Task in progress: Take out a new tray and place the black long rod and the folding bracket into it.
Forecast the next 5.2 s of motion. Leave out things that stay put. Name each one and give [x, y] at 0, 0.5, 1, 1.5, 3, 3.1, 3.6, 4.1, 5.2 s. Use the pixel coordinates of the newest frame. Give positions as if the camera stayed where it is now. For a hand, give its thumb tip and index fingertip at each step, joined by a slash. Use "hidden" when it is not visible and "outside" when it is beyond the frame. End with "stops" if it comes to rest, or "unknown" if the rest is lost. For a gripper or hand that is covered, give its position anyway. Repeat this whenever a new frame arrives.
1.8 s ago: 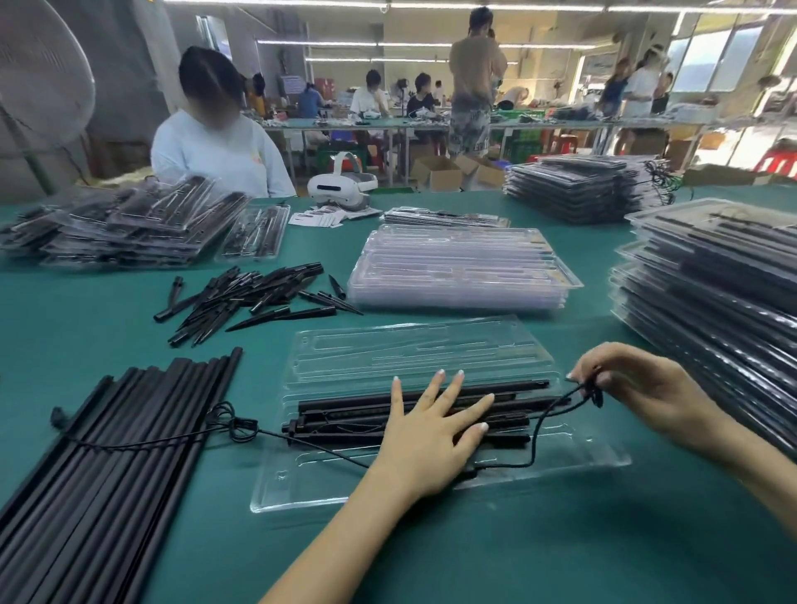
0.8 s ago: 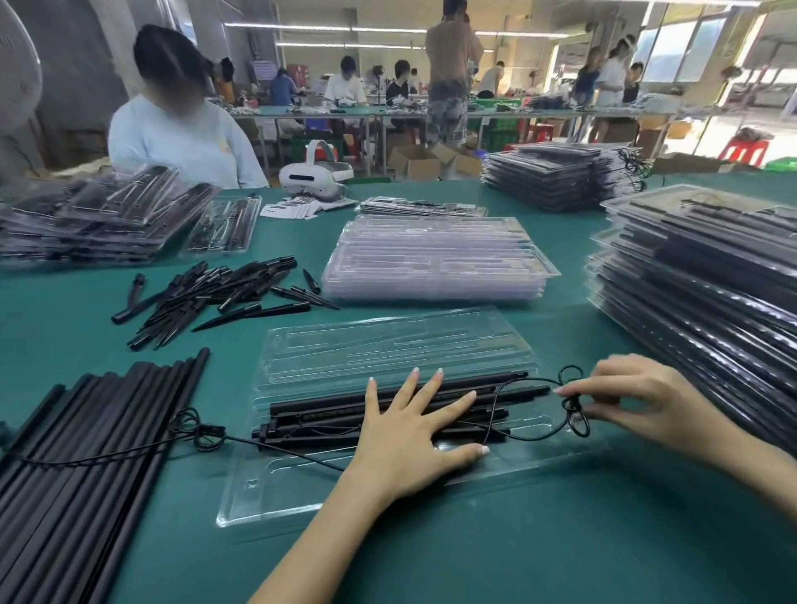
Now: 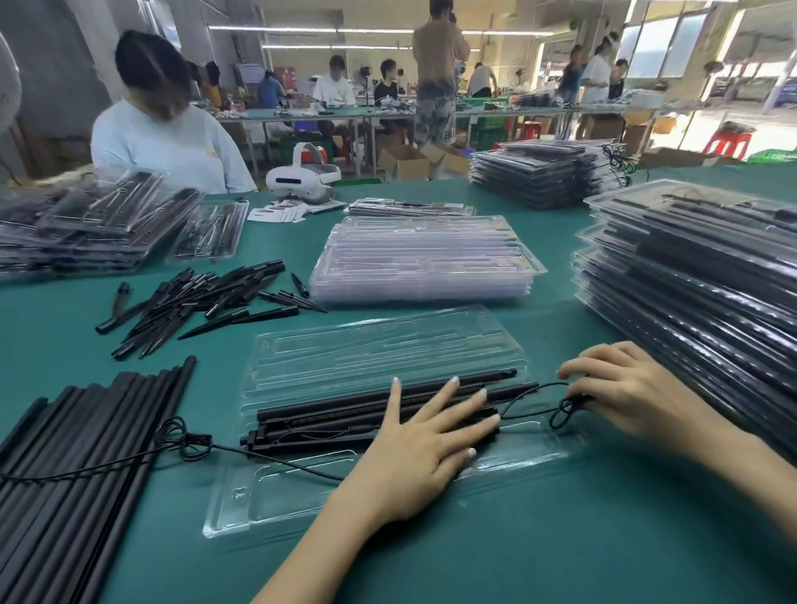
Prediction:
black cable with inline controller: [498, 421] [503, 433] [496, 438] [489, 453] [489, 452] [488, 451] [491, 452] [489, 452] [400, 475]
left hand: [473, 444]/[500, 405] [476, 448]/[507, 432] [477, 454]/[501, 423] [474, 456]/[502, 424] [484, 446]/[509, 410] [481, 444]/[508, 409] [488, 450]/[509, 411] [491, 453]/[502, 413] [480, 490]/[495, 475]
right hand: [568, 391]/[572, 397] [568, 412]/[558, 392] [544, 388]/[534, 412] [509, 432]/[494, 427] [524, 449]/[504, 437] [526, 450]/[502, 436] [534, 453]/[508, 441] [529, 454]/[505, 445] [522, 445]/[503, 438]

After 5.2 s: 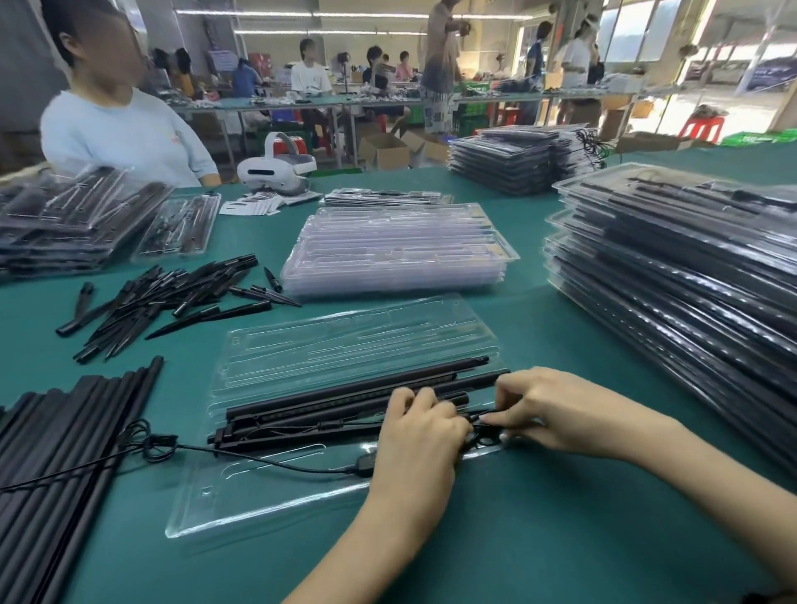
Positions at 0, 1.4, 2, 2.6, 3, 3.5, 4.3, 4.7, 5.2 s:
clear plastic clamshell tray: [355, 411] [372, 404] [380, 422] [370, 434] stops
black cable with inline controller: [374, 466] [389, 460] [385, 462] [380, 468] [387, 468] [385, 466] [382, 468] [384, 468] [376, 468]
left hand: [452, 476]/[465, 461] [489, 468]/[488, 402] [474, 465]/[485, 402] [434, 568]/[468, 572] [137, 439]/[159, 418] [100, 475]/[177, 471] [115, 493]/[175, 476] [125, 481]/[178, 489] [158, 526]/[193, 490]
right hand: [492, 430]/[475, 425] [465, 318]/[482, 289] [533, 326]/[507, 334] [424, 400]/[450, 353] [422, 381]/[462, 378] [417, 381]/[458, 373] [433, 392]/[447, 351] unknown

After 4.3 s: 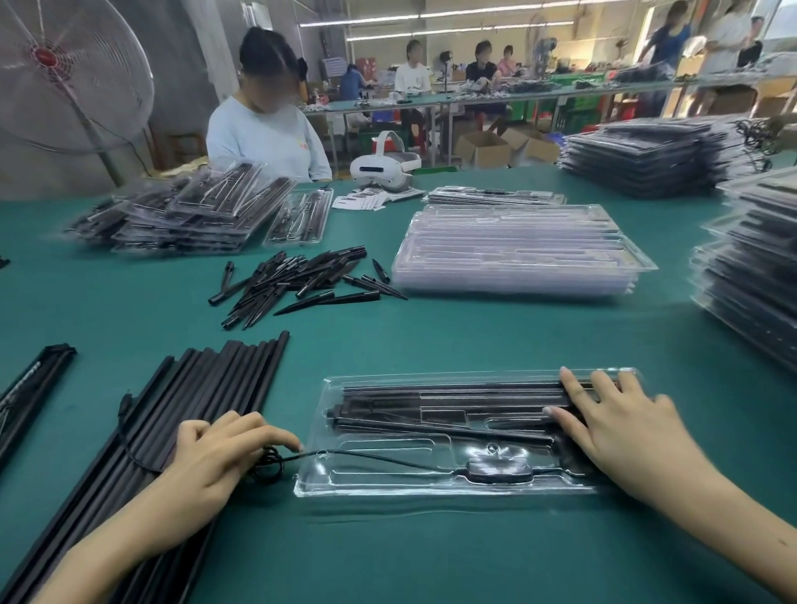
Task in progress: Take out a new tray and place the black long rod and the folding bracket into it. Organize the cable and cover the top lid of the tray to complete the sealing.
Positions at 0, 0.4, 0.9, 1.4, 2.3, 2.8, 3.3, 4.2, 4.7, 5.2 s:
left hand: [259, 446]/[306, 441] [264, 436]/[308, 453] [300, 483]/[322, 456] [274, 466]/[288, 474] [519, 413]/[541, 376] [519, 415]/[548, 384] [518, 410]/[541, 373] [517, 409]/[542, 377] stops

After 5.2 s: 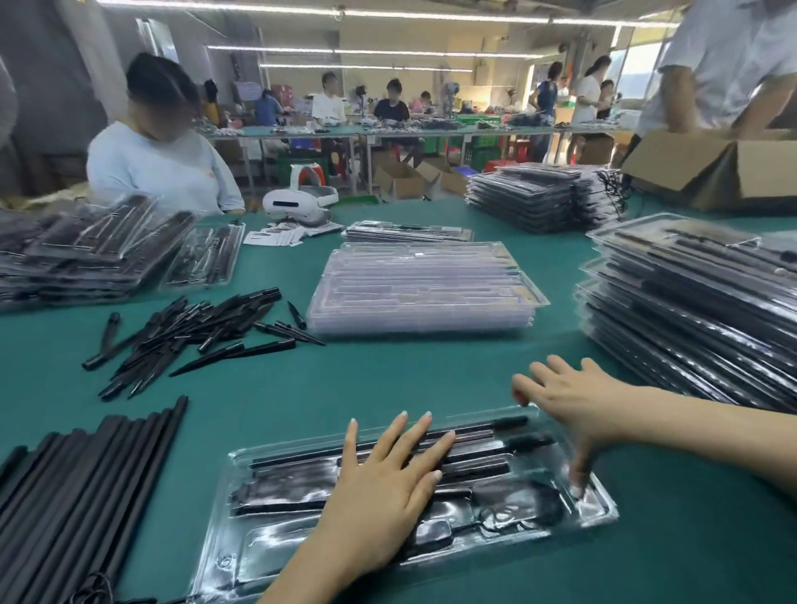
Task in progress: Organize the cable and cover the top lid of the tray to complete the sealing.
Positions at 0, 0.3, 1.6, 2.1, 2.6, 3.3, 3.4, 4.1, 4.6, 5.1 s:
clear plastic clamshell tray: [401, 501] [408, 497] hidden [369, 507] [380, 505] [382, 502] [383, 503] [430, 474] [419, 461] [420, 460]
left hand: [437, 464]/[459, 428] [432, 467]/[452, 457] unknown
right hand: [580, 503]/[525, 406] [579, 495]/[469, 400] unknown

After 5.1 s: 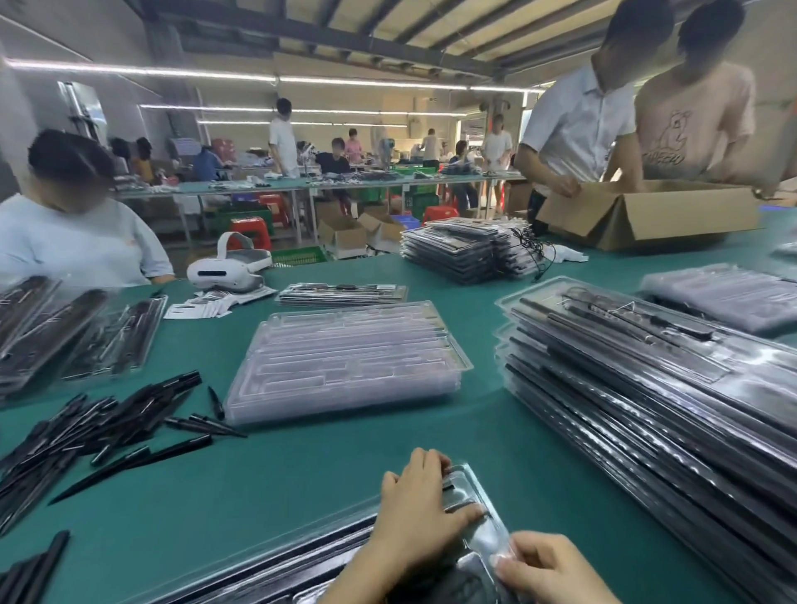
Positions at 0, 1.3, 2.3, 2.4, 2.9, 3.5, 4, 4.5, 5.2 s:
clear plastic clamshell tray: [342, 575] outside outside outside outside outside outside stops
left hand: [486, 500]/[452, 466] outside outside/[310, 548] outside/[310, 551] outside/[152, 599] outside outside outside outside
right hand: [484, 564]/[504, 585] outside/[301, 531] outside/[324, 523] outside/[325, 526] outside/[292, 528] outside/[85, 598] outside outside outside

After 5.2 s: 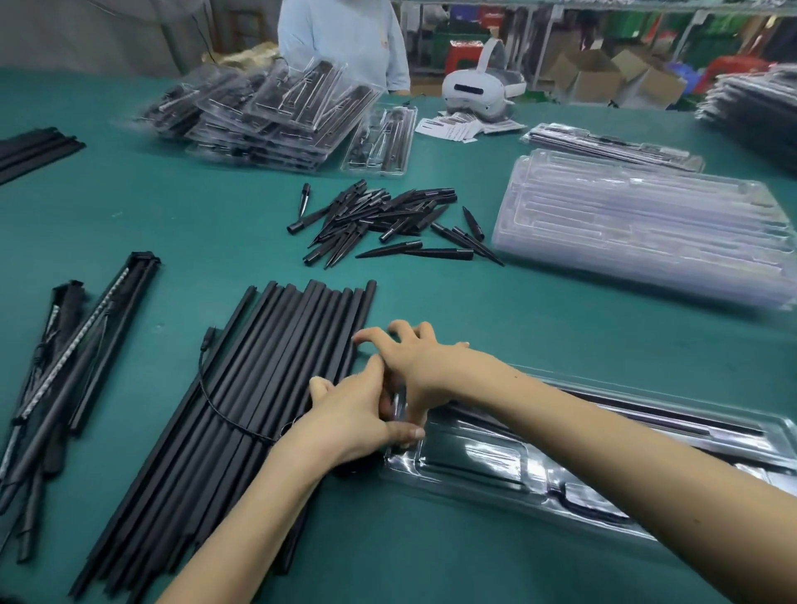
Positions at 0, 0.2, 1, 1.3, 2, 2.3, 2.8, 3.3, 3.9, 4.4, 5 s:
clear plastic clamshell tray: [598, 458] [593, 459] [604, 468] [602, 472] [624, 453] [628, 456] [627, 456] [627, 457] [621, 455] [623, 453] [635, 456]
left hand: [427, 423]/[401, 378] [421, 419]/[400, 366] [407, 445]/[376, 413] [405, 449]/[374, 411] [413, 423]/[405, 427] [396, 428]/[408, 426] [398, 426]/[401, 420] [424, 420]/[412, 429] [418, 434]/[415, 427] [412, 424]/[411, 423] [407, 408]/[404, 408]
right hand: [414, 431]/[356, 340] [411, 433]/[346, 347] [395, 448]/[377, 429] [400, 448]/[393, 436] [643, 473]/[610, 458] [649, 482]/[611, 466] [652, 484]/[608, 467] [655, 484]/[610, 467] [653, 483]/[611, 465] [654, 480]/[611, 465] [647, 474]/[612, 466]

